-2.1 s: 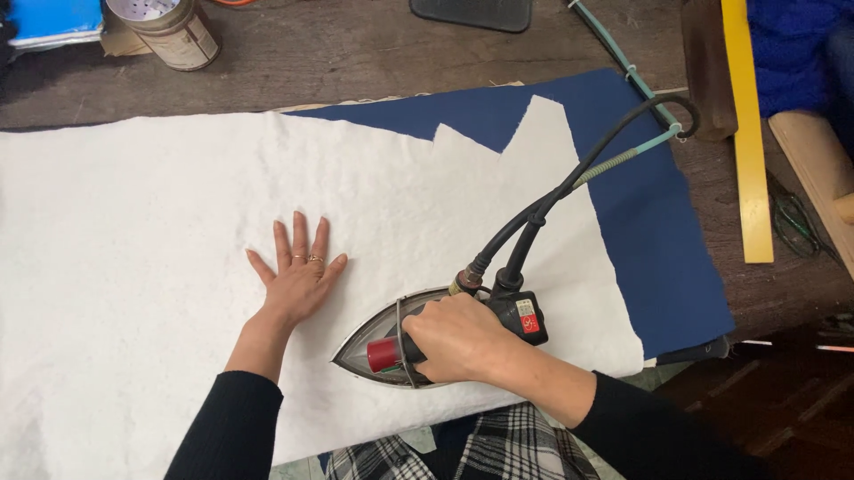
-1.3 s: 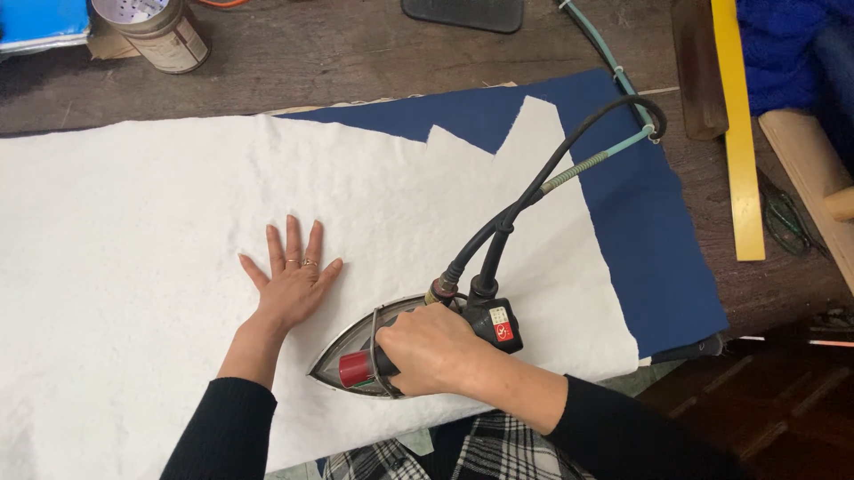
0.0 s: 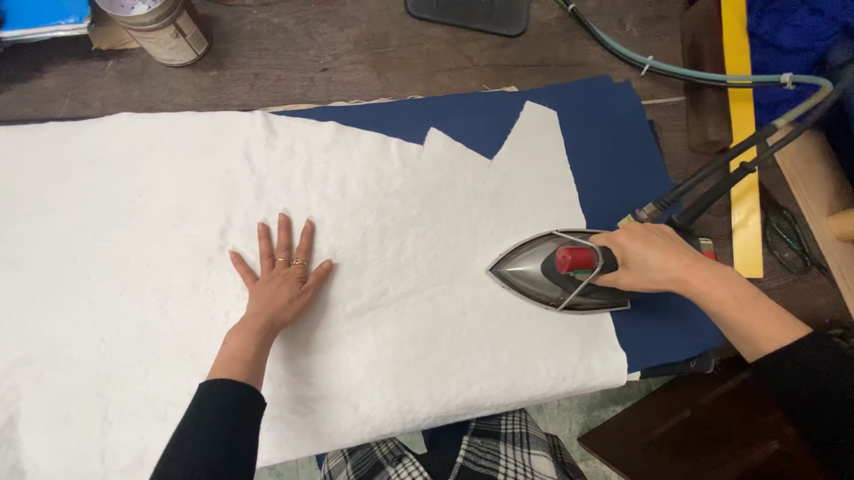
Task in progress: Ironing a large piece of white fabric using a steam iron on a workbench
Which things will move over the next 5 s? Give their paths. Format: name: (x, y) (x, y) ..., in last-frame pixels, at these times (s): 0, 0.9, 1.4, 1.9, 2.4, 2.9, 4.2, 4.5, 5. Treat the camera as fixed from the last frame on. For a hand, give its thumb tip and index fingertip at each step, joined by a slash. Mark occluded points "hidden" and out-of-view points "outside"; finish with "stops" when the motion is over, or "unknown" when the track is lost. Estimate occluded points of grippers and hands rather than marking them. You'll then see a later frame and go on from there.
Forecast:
steam iron: (587, 271) (587, 269) (571, 271) (517, 281) (415, 298) (392, 302) (393, 295) (394, 292) (487, 267)
left hand: (332, 259)/(311, 224) (436, 301)/(427, 260) (432, 301)/(426, 259) (321, 277)/(307, 239) (301, 270)/(303, 241) (295, 267)/(301, 241) (297, 266)/(299, 238) (298, 264)/(299, 234) (303, 270)/(299, 238)
right hand: (592, 281)/(592, 258) (589, 272)/(590, 252) (570, 276)/(572, 257) (509, 294)/(518, 273) (403, 308)/(417, 298) (378, 306)/(403, 305) (371, 311)/(390, 298) (377, 302)/(393, 293) (485, 284)/(490, 268)

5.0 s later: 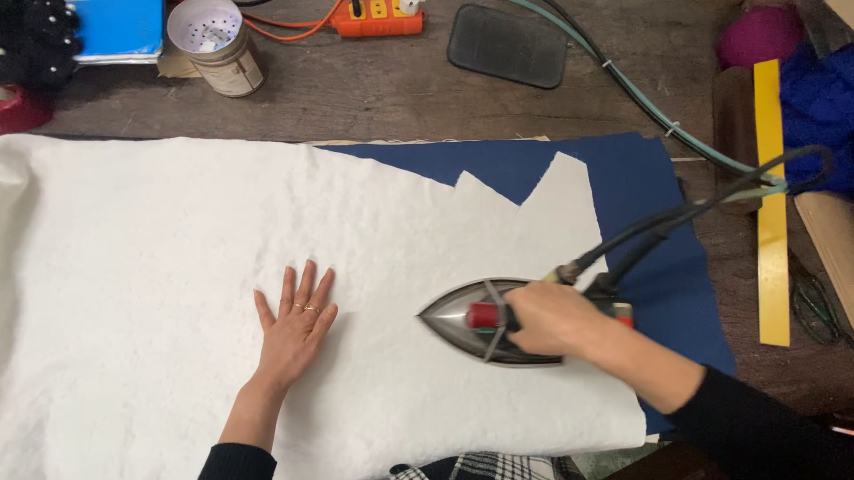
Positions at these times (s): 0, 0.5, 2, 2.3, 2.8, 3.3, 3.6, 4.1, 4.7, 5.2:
steam iron: (515, 321) (620, 308) (551, 297) (474, 288) (384, 280) (386, 280) (386, 280) (386, 280) (385, 281) (476, 268)
left hand: (336, 306)/(333, 273) (404, 325)/(394, 282) (325, 296)/(311, 261) (309, 295)/(295, 261) (282, 294)/(274, 268) stops
right hand: (513, 338)/(518, 321) (622, 310)/(627, 308) (551, 302)/(555, 301) (465, 295)/(470, 285) (364, 287)/(373, 273) (361, 286)/(375, 275) (362, 286)/(375, 275) (357, 287)/(377, 279) (368, 280)/(384, 280) (465, 275)/(474, 266)

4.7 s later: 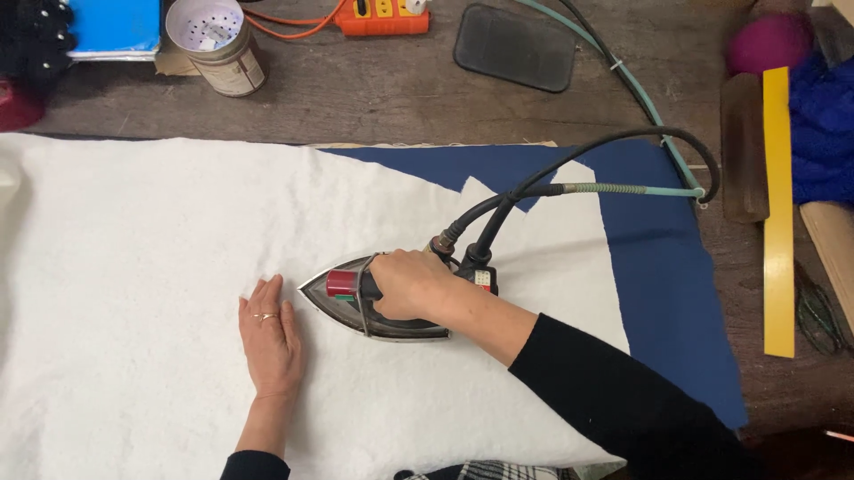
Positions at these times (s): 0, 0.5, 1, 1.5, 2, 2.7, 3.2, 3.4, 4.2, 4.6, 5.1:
steam iron: (395, 295) (488, 283) (613, 261) (618, 256) (617, 256) (513, 250) (400, 235) (396, 234) (397, 237) (399, 229) (397, 189)
left hand: (286, 305)/(280, 279) (289, 306)/(282, 281) (369, 275)/(355, 239) (388, 267)/(367, 233) (388, 267)/(368, 233) (316, 254)/(310, 225) (299, 250)/(288, 226) stops
right hand: (378, 294)/(394, 294) (478, 291)/(486, 279) (620, 259)/(622, 254) (620, 255)/(621, 239) (618, 254)/(619, 235) (504, 257)/(502, 238) (381, 231)/(387, 215) (373, 230)/(383, 215) (376, 233)/(383, 209) (377, 224)/(398, 202) (376, 169)/(398, 156)

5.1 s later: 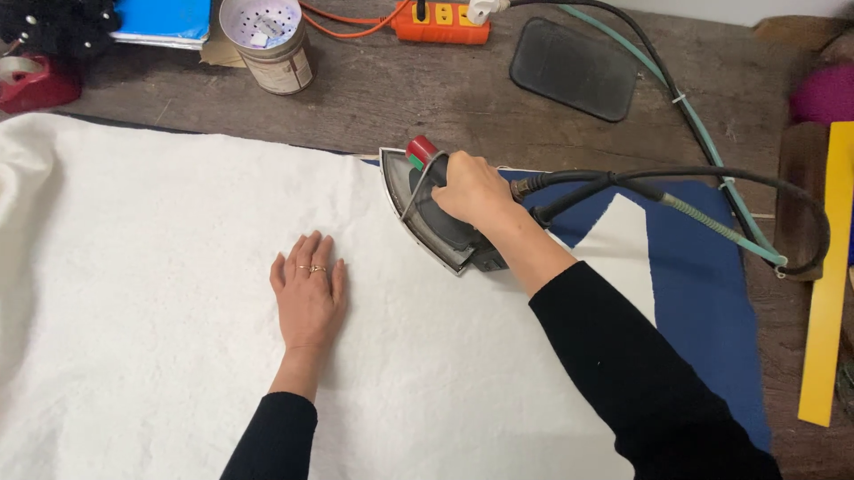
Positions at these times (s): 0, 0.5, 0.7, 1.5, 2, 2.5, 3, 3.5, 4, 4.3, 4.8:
steam iron: (454, 211) (453, 210) (454, 211) (454, 209) (485, 265) (577, 259) (579, 246) (577, 244) (638, 307) (704, 263) (731, 231)
left hand: (341, 264)/(329, 240) (341, 264)/(328, 241) (340, 263)/(329, 241) (342, 262)/(329, 240) (339, 264)/(329, 241) (441, 226)/(428, 190) (446, 224)/(431, 188) (446, 224)/(431, 189) (446, 224)/(431, 188) stops
right hand: (436, 190)/(458, 175) (437, 191)/(457, 172) (438, 190)/(459, 172) (438, 189)/(459, 176) (467, 248)/(486, 236) (577, 256)/(587, 229) (580, 235)/(594, 212) (576, 232)/(591, 215) (641, 303)/(653, 285) (707, 250)/(716, 245) (725, 202)/(756, 201)

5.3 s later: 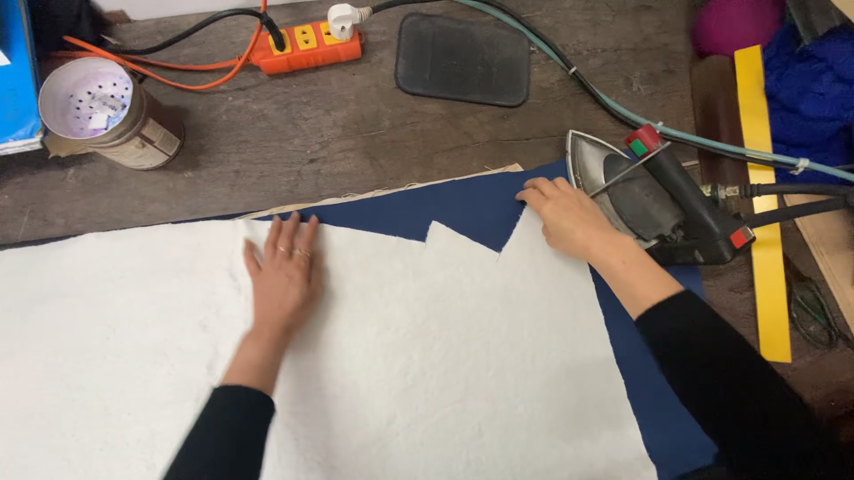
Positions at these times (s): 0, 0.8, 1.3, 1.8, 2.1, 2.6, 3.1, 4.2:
large white fabric: (302, 357) (307, 396) (300, 418) (293, 412) (290, 416) (288, 423) (292, 430) (288, 423)
left hand: (310, 257)/(311, 220) (188, 440)/(195, 412) outside outside outside outside/(360, 456) outside outside
right hand: (548, 223)/(526, 200) (677, 330)/(679, 326) outside outside outside/(606, 476) (488, 468)/(476, 431) (628, 438)/(625, 408) outside/(608, 476)

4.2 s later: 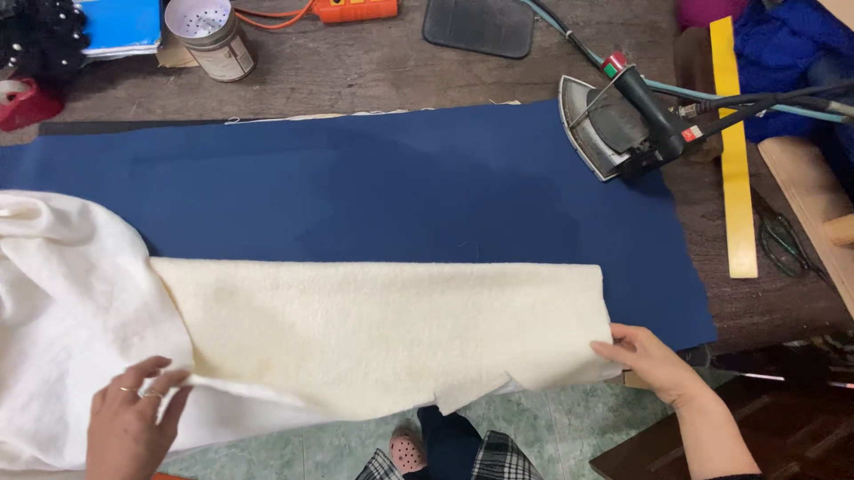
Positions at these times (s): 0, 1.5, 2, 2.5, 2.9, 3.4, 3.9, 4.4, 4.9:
large white fabric: (304, 340) (331, 337) (384, 232) (329, 152) (338, 176) (343, 175) (331, 208) (325, 228) (344, 236)
left hand: (188, 390)/(184, 373) (127, 335)/outside unknown
right hand: (591, 343)/(578, 337) (711, 267)/(673, 250) outside outside (538, 47)/(520, 63) (547, 58)/(537, 70) (517, 130)/(531, 97) (517, 247)/(532, 213) (607, 382)/(626, 393)

